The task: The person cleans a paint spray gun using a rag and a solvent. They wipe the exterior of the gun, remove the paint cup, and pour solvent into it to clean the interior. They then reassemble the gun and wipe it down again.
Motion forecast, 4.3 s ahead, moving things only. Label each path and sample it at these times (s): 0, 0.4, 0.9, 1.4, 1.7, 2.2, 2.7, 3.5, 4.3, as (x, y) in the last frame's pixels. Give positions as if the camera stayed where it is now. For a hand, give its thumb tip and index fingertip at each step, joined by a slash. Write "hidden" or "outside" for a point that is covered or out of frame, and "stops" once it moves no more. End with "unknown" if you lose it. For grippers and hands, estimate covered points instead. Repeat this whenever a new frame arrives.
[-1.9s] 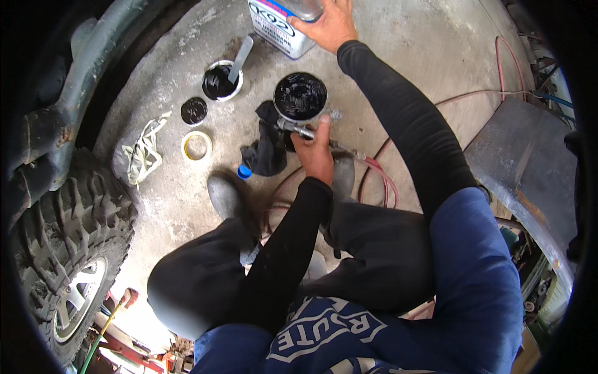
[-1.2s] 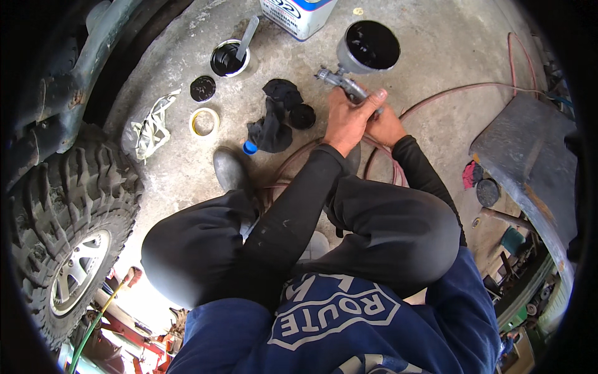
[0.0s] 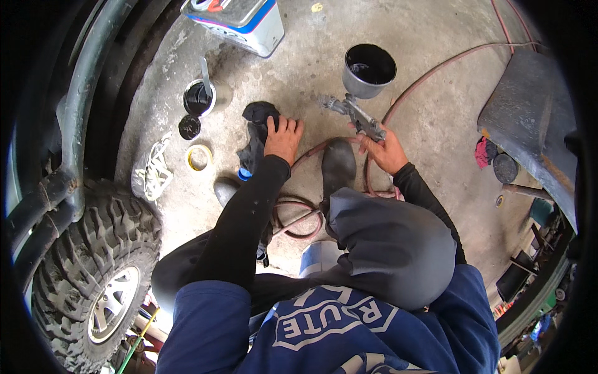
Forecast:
metal paint spray gun with cup: (360, 97) (346, 97) (328, 95) (328, 97) (331, 97) (326, 100) (325, 102) (329, 92) (318, 98)
round metal spray cup lid: hidden (287, 93) (323, 56) (329, 60) (332, 62) (320, 77) (322, 76) (314, 65) (299, 68)
left hand: (290, 142)/(299, 120) (293, 91)/(270, 76) (329, 73)/(302, 50) (329, 79)/(320, 68) (329, 85)/(326, 66) (289, 94)/(340, 63) (315, 99)/(318, 73) (326, 81)/(294, 62) (310, 89)/(291, 49)
right hand: (358, 136)/(352, 124) (353, 138)/(351, 115) (340, 139)/(337, 112) (341, 137)/(338, 110) (343, 137)/(342, 107) (343, 141)/(337, 112) (346, 141)/(339, 111) (349, 131)/(343, 102) (337, 138)/(329, 104)

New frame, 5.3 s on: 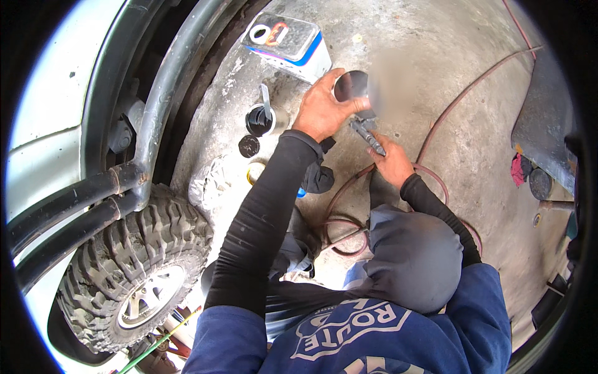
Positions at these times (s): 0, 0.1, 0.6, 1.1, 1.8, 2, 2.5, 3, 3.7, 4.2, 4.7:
metal paint spray gun with cup: (363, 114) (362, 109) (375, 109) (377, 111) (376, 112) (375, 113) (375, 112) (378, 111) (408, 107) (401, 103) (395, 105)
round metal spray cup lid: (352, 88) (355, 84) (377, 84) (379, 84) (380, 84) (378, 85) (376, 83) (384, 81) (419, 83) (408, 79) (403, 79)
flat metal mixing stick: (265, 101) (265, 101) (265, 101) (249, 105) (218, 130) (219, 136) (228, 146) (268, 148) (352, 122) stops
yellow paint tin lid with black underside: (249, 146) (249, 146) (249, 146) (249, 146) (249, 146) (249, 146) (249, 146) (249, 146) (248, 144) (253, 142) (250, 119)
left hand: (357, 101)/(336, 74) (324, 87)/(309, 72) (256, 98)/(255, 77) (238, 92)/(240, 88) (185, 144)/(187, 139) (186, 148)/(188, 143) (201, 172)/(203, 170) (241, 189)/(243, 187) (261, 152)/(237, 146) (264, 146)/(238, 145) (259, 124)/(236, 122)
right hand: (371, 151)/(373, 130) (373, 145)/(375, 125) (377, 143)/(383, 123) (376, 144)/(381, 127) (375, 144)/(380, 127) (374, 146)/(379, 129) (374, 146)/(379, 127) (374, 143)/(380, 127) (396, 137)/(402, 130) (390, 134)/(398, 126) (384, 136)/(392, 127)

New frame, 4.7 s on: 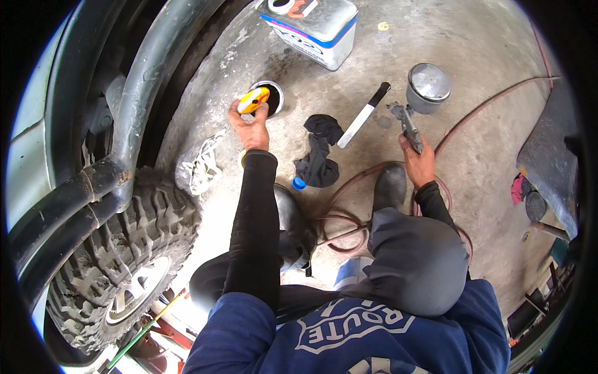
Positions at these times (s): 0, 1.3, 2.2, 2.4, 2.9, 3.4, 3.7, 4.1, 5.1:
metal paint spray gun with cup: (416, 107) (417, 103) (440, 111) (450, 117) (454, 116) (503, 80) (507, 77) (491, 76) (467, 54)
round metal spray cup lid: (430, 81) (432, 76) (460, 90) (471, 101) (468, 92) (504, 18) (513, 22) (490, 21) (457, 4)
flat metal mixing stick: (363, 115) (363, 115) (363, 115) (367, 107) (371, 101) (427, 68) (417, 62) (410, 74) (418, 65)
yellow paint tin lid with black underside: (253, 100) (267, 97) (246, 111) stops
left hand: (262, 105)/(235, 101) (273, 94)/(225, 92) (343, 121)/(338, 113) (348, 130)/(340, 120) (352, 120)/(346, 115) (401, 78)/(398, 70) (396, 76)/(408, 53) (395, 75)/(389, 59) (404, 72)/(400, 49)
right hand: (401, 137)/(408, 128) (404, 134)/(410, 126) (419, 139)/(426, 128) (427, 146)/(433, 134) (436, 151)/(442, 134) (487, 140)/(483, 134) (487, 127)/(482, 130) (477, 126)/(476, 116) (455, 95)/(460, 89)

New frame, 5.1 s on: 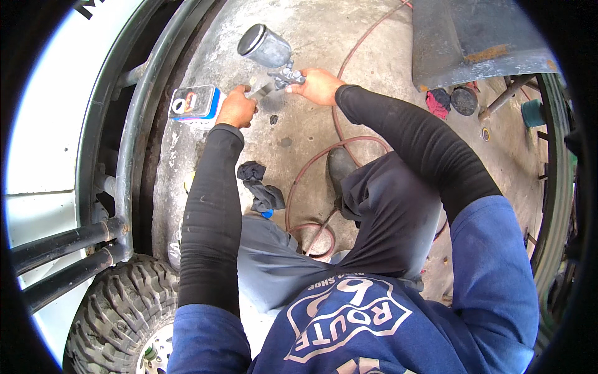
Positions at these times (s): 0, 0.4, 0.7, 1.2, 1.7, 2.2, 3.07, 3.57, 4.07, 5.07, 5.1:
metal paint spray gun with cup: (278, 60) (270, 62) (277, 62) (271, 63) (279, 60) (277, 70) (281, 67) (282, 61) (274, 64) (268, 68) (264, 68)
round metal spray cup lid: (250, 39) (243, 41) (250, 41) (244, 42) (254, 40) (251, 54) (256, 49) (259, 40) (249, 42) (243, 46) (239, 46)
flat metal mixing stick: (260, 92) (256, 90) (259, 91) (254, 92) (254, 93) (238, 63) (251, 82) (259, 92) (260, 90) (245, 94) (245, 96)
left hand: (254, 102)/(249, 91) (253, 100)/(248, 89) (252, 101)/(247, 90) (252, 103)/(248, 91) (250, 104)/(245, 91) (236, 98)/(227, 68) (237, 94)/(240, 61) (250, 101)/(248, 94) (250, 91)/(251, 102) (233, 90)/(238, 100) (233, 90)/(237, 100)
right hand: (286, 89)/(296, 82) (284, 91)/(293, 84) (285, 91)/(293, 83) (283, 91)/(291, 83) (281, 90)/(293, 84) (287, 96)/(297, 89) (292, 95)/(306, 88) (287, 90)/(301, 87) (280, 92)/(297, 88) (279, 99)/(295, 94) (278, 100)/(292, 93)

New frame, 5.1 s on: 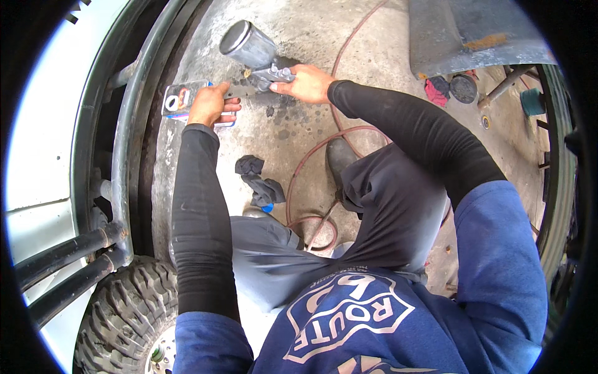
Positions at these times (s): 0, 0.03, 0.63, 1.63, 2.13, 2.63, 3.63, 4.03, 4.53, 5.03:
metal paint spray gun with cup: (262, 57) (257, 57) (249, 62) (251, 68) (279, 56) (271, 51) (263, 56) (285, 48) (285, 46) (281, 43)
round metal spray cup lid: (235, 36) (230, 36) (220, 42) (222, 51) (254, 36) (247, 28) (239, 36) (267, 25) (268, 21) (263, 19)
flat metal mixing stick: (239, 85) (239, 87) (248, 97) (249, 94) (252, 91) (245, 89) (243, 85) stops
left hand: (226, 81)/(232, 91) (226, 81)/(231, 91) (243, 93)/(249, 95) (245, 91)/(249, 94) (236, 90)/(242, 92) (227, 88)/(231, 89) (225, 84)/(228, 85) (222, 85)/(225, 84) (217, 86)/(219, 84) (215, 86)/(216, 84)
right hand: (275, 88)/(290, 82) (273, 89)/(288, 82) (266, 93)/(285, 86) (266, 98)/(282, 90) (285, 83)/(305, 82) (279, 82)/(297, 77) (276, 83)/(290, 80) (289, 73)/(304, 75) (289, 74)/(302, 73) (282, 72)/(298, 74)

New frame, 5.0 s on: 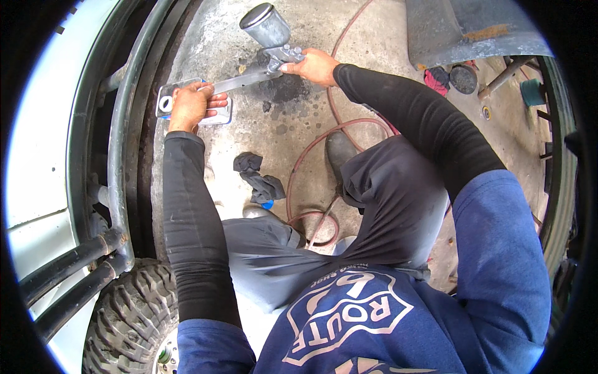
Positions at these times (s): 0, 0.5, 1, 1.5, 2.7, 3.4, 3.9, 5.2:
metal paint spray gun with cup: (276, 39) (241, 54) (272, 51) (264, 43) (279, 45) (235, 57) (278, 41) (252, 55)
round metal spray cup lid: (256, 15) (213, 35) (248, 30) (240, 22) (256, 22) (204, 37) (254, 18) (229, 33)
left hand: (209, 87)/(210, 84) (218, 87)/(220, 85) (228, 84)/(227, 81) (215, 73)/(216, 89) (203, 79)/(209, 85) (229, 86)/(236, 92) (219, 82)/(225, 86) (230, 83)/(229, 80)
right hand: (278, 69)/(294, 71) (260, 87)/(276, 78) (278, 79)/(290, 75) (274, 76)/(283, 72) (283, 70)/(298, 70) (256, 86)/(265, 85) (288, 72)/(303, 71) (269, 84)/(285, 79)

